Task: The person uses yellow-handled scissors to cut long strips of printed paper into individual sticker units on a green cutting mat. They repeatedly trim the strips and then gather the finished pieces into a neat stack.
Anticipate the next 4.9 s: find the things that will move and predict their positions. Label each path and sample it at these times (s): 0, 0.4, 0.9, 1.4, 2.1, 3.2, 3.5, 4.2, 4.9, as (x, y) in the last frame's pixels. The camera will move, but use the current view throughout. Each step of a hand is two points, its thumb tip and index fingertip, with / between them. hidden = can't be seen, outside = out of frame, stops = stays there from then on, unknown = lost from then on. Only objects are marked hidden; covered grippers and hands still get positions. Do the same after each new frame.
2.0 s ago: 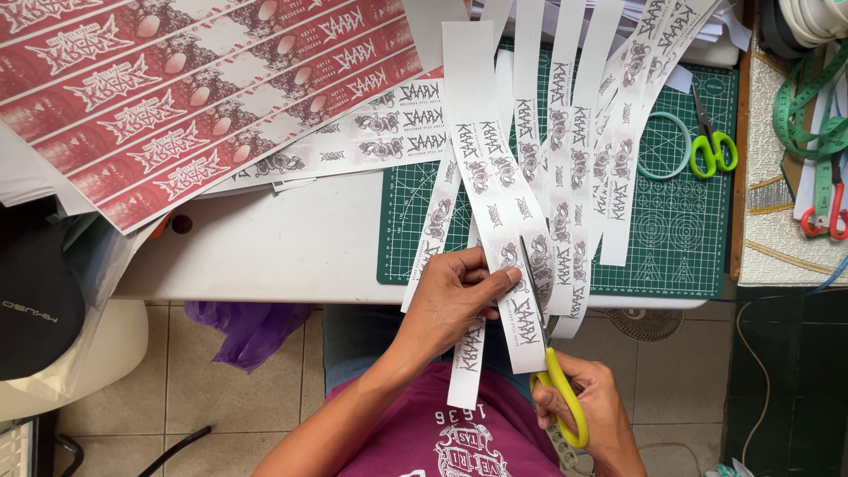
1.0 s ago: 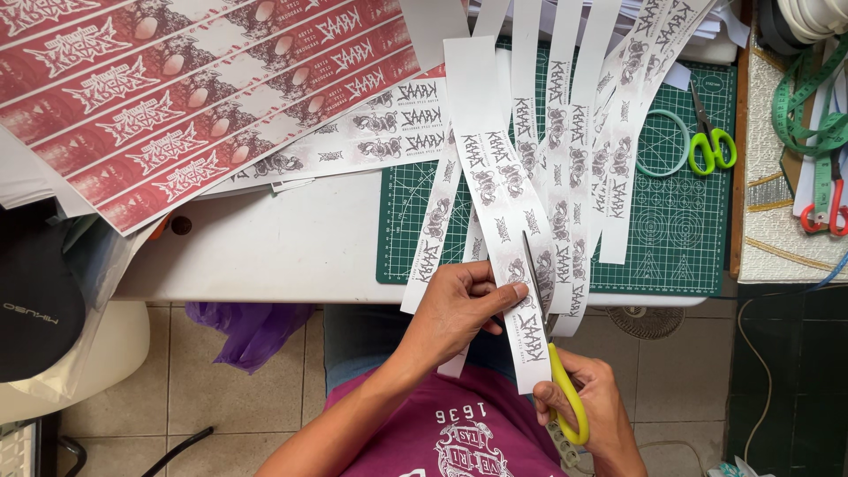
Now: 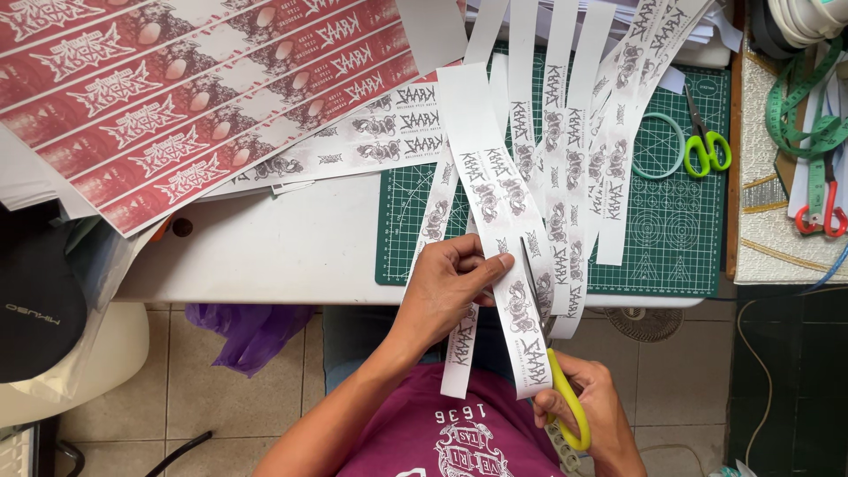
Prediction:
double-width printed paper strip: (511, 244) (513, 244) (515, 251) (516, 260) (515, 269) (515, 281) (515, 284) (518, 298) (518, 302)
left hand: (507, 257)/(509, 266) (506, 257)/(510, 267) (511, 268)/(514, 277) (515, 273)/(519, 280) (511, 256)/(513, 257) (511, 258)/(517, 262) (511, 260)/(516, 263) (517, 274)/(524, 275) (507, 252)/(511, 252)

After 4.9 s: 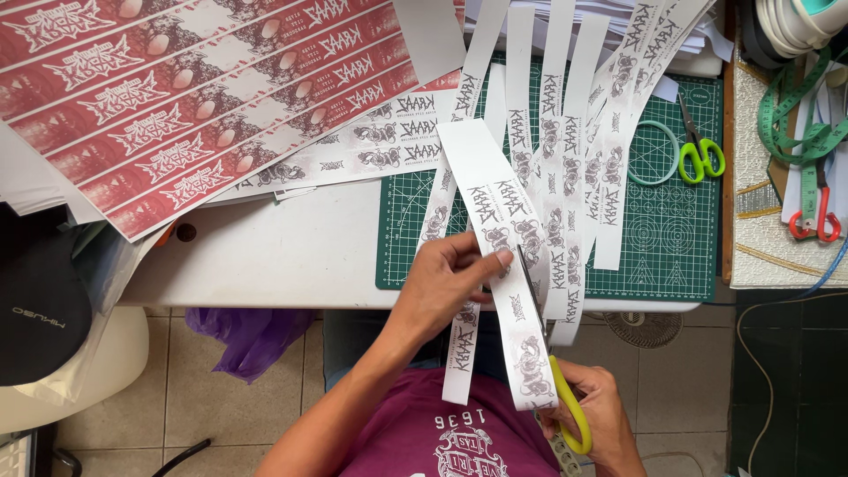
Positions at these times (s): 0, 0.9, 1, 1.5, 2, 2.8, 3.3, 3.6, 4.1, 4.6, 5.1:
yellow-handled scissors: (553, 359) (562, 385) (557, 371) (550, 359) (551, 361) (566, 393) (559, 374) (555, 366) (554, 364) (581, 427) (551, 347)
double-width printed paper strip: (517, 306) (521, 320) (520, 320) (521, 332) (521, 334) (527, 347) (527, 349) (526, 352) (532, 364) (537, 367) (544, 380)
left hand: (505, 257)/(509, 258) (508, 263)/(514, 261) (507, 262)/(514, 262) (511, 274)/(515, 279) (512, 276)/(514, 279) (508, 264)/(514, 264) (508, 264)/(514, 264) (509, 264)/(514, 264) (514, 275)/(518, 277) (515, 279)/(517, 275) (505, 256)/(510, 255)
right hand: (536, 398)/(525, 374) (533, 394)/(526, 364) (531, 392)/(525, 364) (530, 391)/(524, 370) (532, 391)/(526, 374) (527, 401)/(529, 362) (531, 390)/(527, 361) (533, 389)/(527, 364) (531, 393)/(527, 364) (536, 385)/(530, 357) (530, 399)/(528, 363)

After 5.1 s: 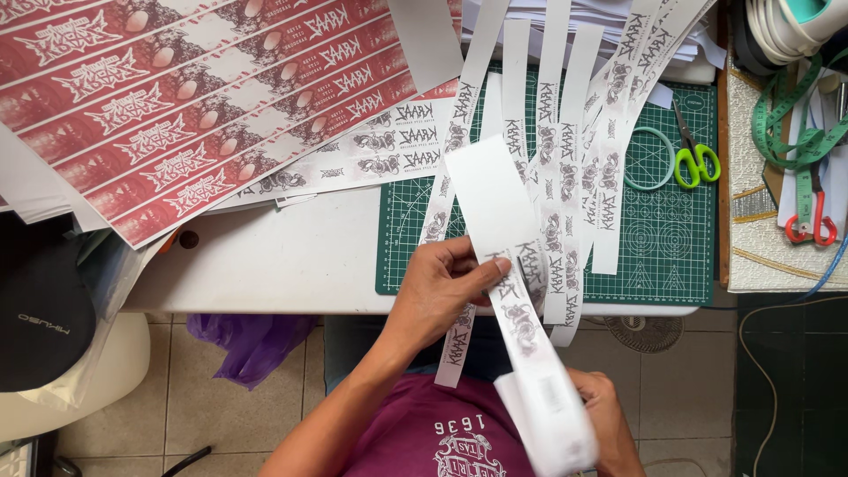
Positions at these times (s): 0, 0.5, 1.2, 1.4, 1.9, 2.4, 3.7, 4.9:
yellow-handled scissors: (551, 351) (527, 287) (553, 364) (557, 370) (553, 366) (558, 365) (558, 358) (552, 347)
double-width printed paper strip: (543, 384) (550, 390) (539, 398) (541, 400) (537, 400) (542, 409) (546, 415) (541, 417)
left hand: (504, 261)/(509, 260) (504, 266)/(507, 270) (512, 277)/(517, 278) (512, 277)/(518, 276) (511, 278)/(513, 281) (520, 294)/(522, 294) (527, 303)/(530, 303) (530, 317)/(530, 319)
right hand: (531, 405)/(529, 368) (536, 399)/(533, 367) (532, 397)/(531, 363) (532, 397)/(531, 359) (533, 397)/(531, 366) (534, 394)/(529, 368) (535, 388)/(534, 360) (533, 379)/(529, 351)

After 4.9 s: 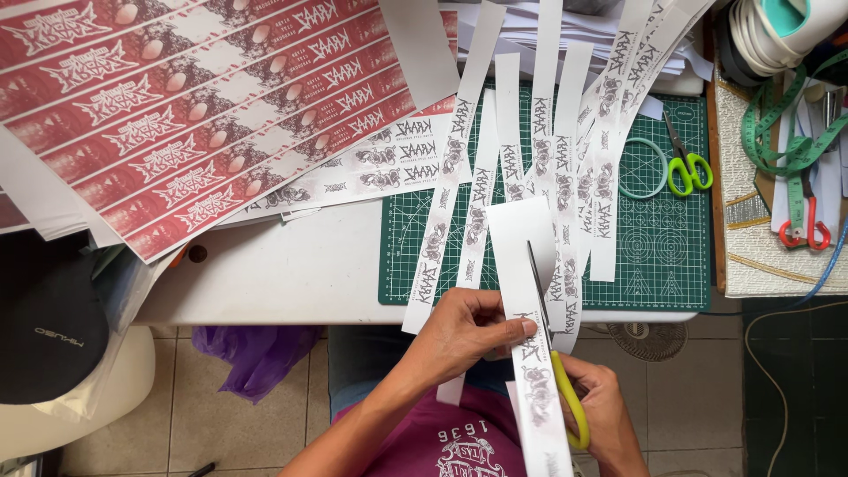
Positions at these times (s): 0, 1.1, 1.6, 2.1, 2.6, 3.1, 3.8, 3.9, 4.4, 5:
yellow-handled scissors: (554, 355) (535, 324) (520, 312) (515, 311) (515, 311) (516, 308) (517, 305) (518, 306) (471, 306) (479, 304)
double-width printed paper strip: (543, 424) (523, 369) (513, 351) (507, 353) (508, 352) (509, 349) (515, 350) (515, 348) (456, 331) (469, 335)
left hand: (530, 324)/(531, 327) (519, 311)/(518, 314) (492, 259)/(496, 242) (495, 258)/(530, 274) (495, 260)/(530, 285) (499, 266)/(530, 291) (505, 279)/(535, 298) (503, 275)/(533, 298) (424, 222)/(442, 217) (444, 219)/(452, 190)
right hand: (536, 388)/(532, 360) (517, 353)/(510, 322) (505, 342)/(495, 311) (498, 344)/(489, 316) (495, 342)/(490, 312) (497, 338)/(491, 310) (497, 334)/(492, 308) (497, 331)/(492, 307) (463, 335)/(456, 311) (469, 327)/(455, 309)

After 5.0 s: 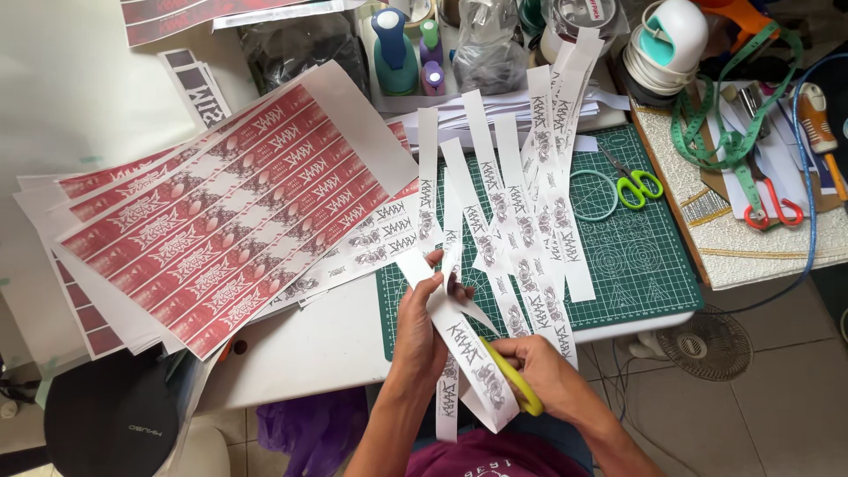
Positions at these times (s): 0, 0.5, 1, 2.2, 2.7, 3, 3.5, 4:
yellow-handled scissors: (488, 347) (527, 387) (661, 257) (646, 259) stops
double-width printed paper strip: (482, 378) (403, 345) (282, 323) (371, 349) (407, 343) (413, 358) (383, 355) (323, 295)
left hand: (435, 277)/(439, 251) (321, 231)/(336, 217) (192, 236)/(204, 185) (325, 293)/(303, 254) (325, 283)/(358, 241) (316, 290)/(374, 243) (261, 313)/(341, 250) (218, 197)/(278, 183)
right hand: (486, 372)/(472, 357) (534, 429)/(532, 393) (653, 283)/(689, 264) (391, 365)/(378, 333) (423, 317)/(402, 318) (426, 320)/(406, 314) (394, 343)/(390, 332) (364, 345)/(357, 338)

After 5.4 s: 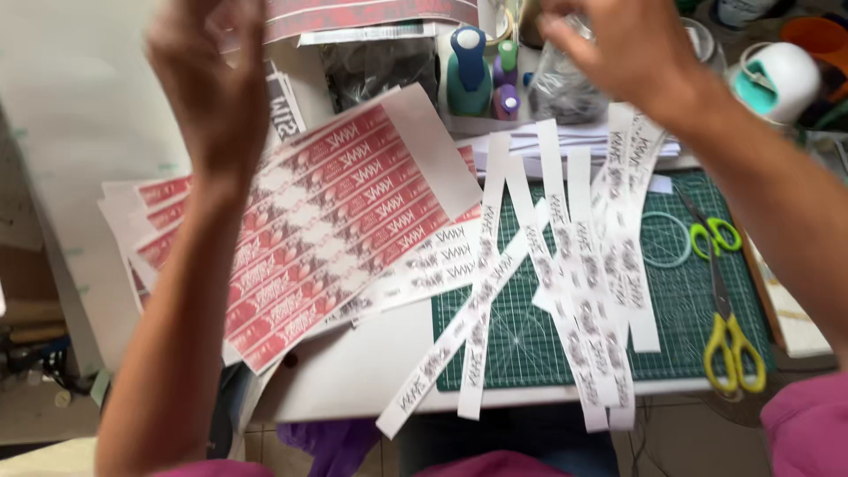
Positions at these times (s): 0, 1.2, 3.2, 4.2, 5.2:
narrow printed paper strip: (554, 289) (545, 292) hidden hidden outside
narrow printed paper strip: (466, 318) (466, 318) (463, 323) (468, 316) (417, 144)

